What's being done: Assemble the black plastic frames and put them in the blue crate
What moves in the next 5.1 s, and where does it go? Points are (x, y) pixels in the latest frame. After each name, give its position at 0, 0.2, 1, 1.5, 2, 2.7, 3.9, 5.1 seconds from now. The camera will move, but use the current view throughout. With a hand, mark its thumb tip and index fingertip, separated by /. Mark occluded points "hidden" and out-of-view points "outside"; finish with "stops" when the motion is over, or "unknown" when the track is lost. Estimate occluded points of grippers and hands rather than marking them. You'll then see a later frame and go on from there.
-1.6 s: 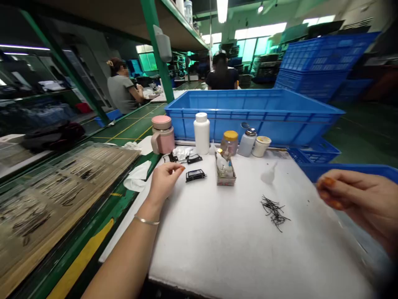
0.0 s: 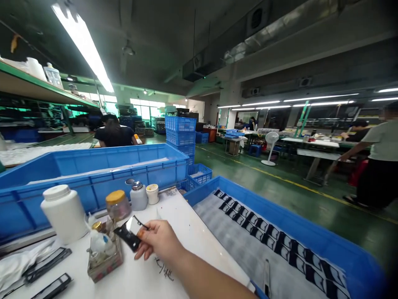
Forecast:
black plastic frame with clear window: (132, 233) (146, 218) (152, 213) (145, 221) (141, 226) (110, 275) (94, 297) outside
thin black plastic strip: hidden hidden hidden (133, 297) outside hidden hidden hidden
right hand: (137, 233)/(140, 238) (149, 217)/(154, 218) (155, 216)/(158, 212) (149, 224)/(152, 218) (144, 231)/(148, 223) (118, 270)/(116, 267) outside outside

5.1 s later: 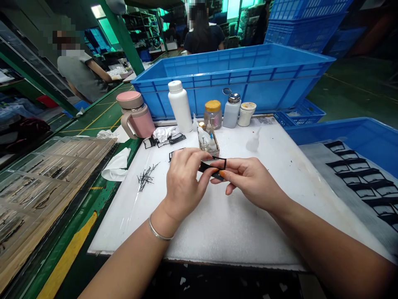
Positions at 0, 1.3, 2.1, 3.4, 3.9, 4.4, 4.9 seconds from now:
black plastic frame with clear window: (213, 167) (209, 165) (211, 166) (214, 159) (213, 162) stops
left hand: (213, 167)/(210, 157) (214, 165)/(207, 165) (212, 163)/(208, 161) (156, 151)/(157, 154) (192, 158)/(187, 159) (202, 167)/(204, 166) (205, 166)/(206, 168)
right hand: (218, 171)/(207, 167) (220, 172)/(210, 171) (218, 170)/(211, 171) (222, 161)/(218, 164) (220, 162)/(218, 165) stops

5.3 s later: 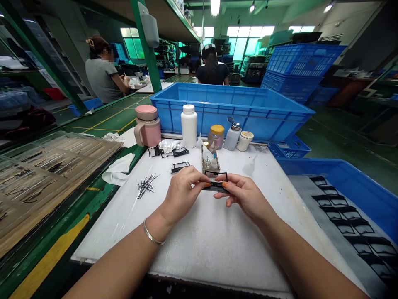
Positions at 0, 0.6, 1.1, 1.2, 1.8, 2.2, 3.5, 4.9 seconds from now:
left hand: (207, 181)/(210, 182) (209, 182)/(210, 185) (211, 183)/(211, 185) (211, 183)/(211, 185) (214, 182)/(209, 178) (216, 182)/(209, 184) (217, 181)/(209, 184) (212, 177)/(204, 181)

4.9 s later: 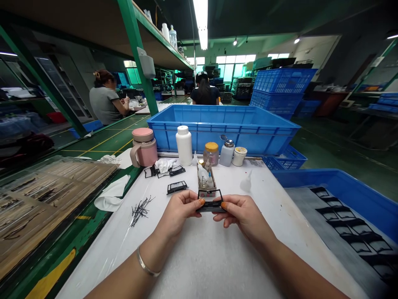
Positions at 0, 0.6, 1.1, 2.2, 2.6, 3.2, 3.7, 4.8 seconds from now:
black plastic frame with clear window: (210, 200) (212, 203) (213, 205) (227, 212) (219, 211) (211, 204) (211, 200) (210, 201)
small translucent glue bottle: (246, 184) (246, 184) (246, 184) hidden hidden hidden (248, 181) (271, 194)
left hand: (206, 199)/(200, 204) (209, 201)/(202, 205) (209, 203)/(203, 206) (205, 215)/(212, 217) (216, 214)/(211, 213) (212, 208)/(212, 206) (208, 205)/(209, 204) (206, 204)/(209, 203)
right hand: (218, 201)/(210, 201) (214, 200)/(216, 209) (221, 194)/(218, 206) (220, 203)/(215, 193) (221, 208)/(219, 209) (219, 209)/(221, 215) (246, 183)/(245, 179) (250, 197)/(261, 186)

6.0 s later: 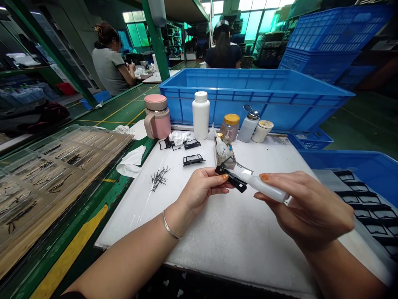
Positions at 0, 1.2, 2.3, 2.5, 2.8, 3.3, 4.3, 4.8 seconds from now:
black plastic frame with clear window: (234, 175) (235, 176) (235, 176) (234, 176) (229, 167) stops
small translucent glue bottle: (264, 187) (266, 187) (267, 188) (268, 189) (273, 194) (273, 193) (270, 193) (269, 194)
left hand: (231, 176)/(233, 177) (231, 176)/(232, 178) (232, 176)/(233, 176) (232, 176)/(233, 176) (225, 171)/(226, 172) stops
right hand: (257, 192)/(264, 180) (259, 190)/(265, 180) (260, 188)/(265, 178) (260, 189)/(269, 179) (262, 194)/(274, 183) (263, 192)/(273, 183) (262, 191)/(269, 181) unknown

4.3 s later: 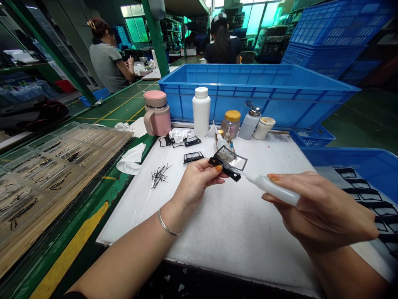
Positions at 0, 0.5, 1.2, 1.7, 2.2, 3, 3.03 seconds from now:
black plastic frame with clear window: (228, 164) (228, 164) (225, 160) (210, 150) (215, 153) (213, 150) (213, 150)
small translucent glue bottle: (274, 189) (272, 191) (269, 193) (302, 149) (293, 155) (272, 155) (272, 155)
left hand: (224, 166)/(226, 167) (225, 167)/(226, 167) (223, 165)/(223, 166) (209, 155)/(209, 155) (212, 156)/(213, 156) (206, 153)/(209, 153) (206, 153)/(209, 153)

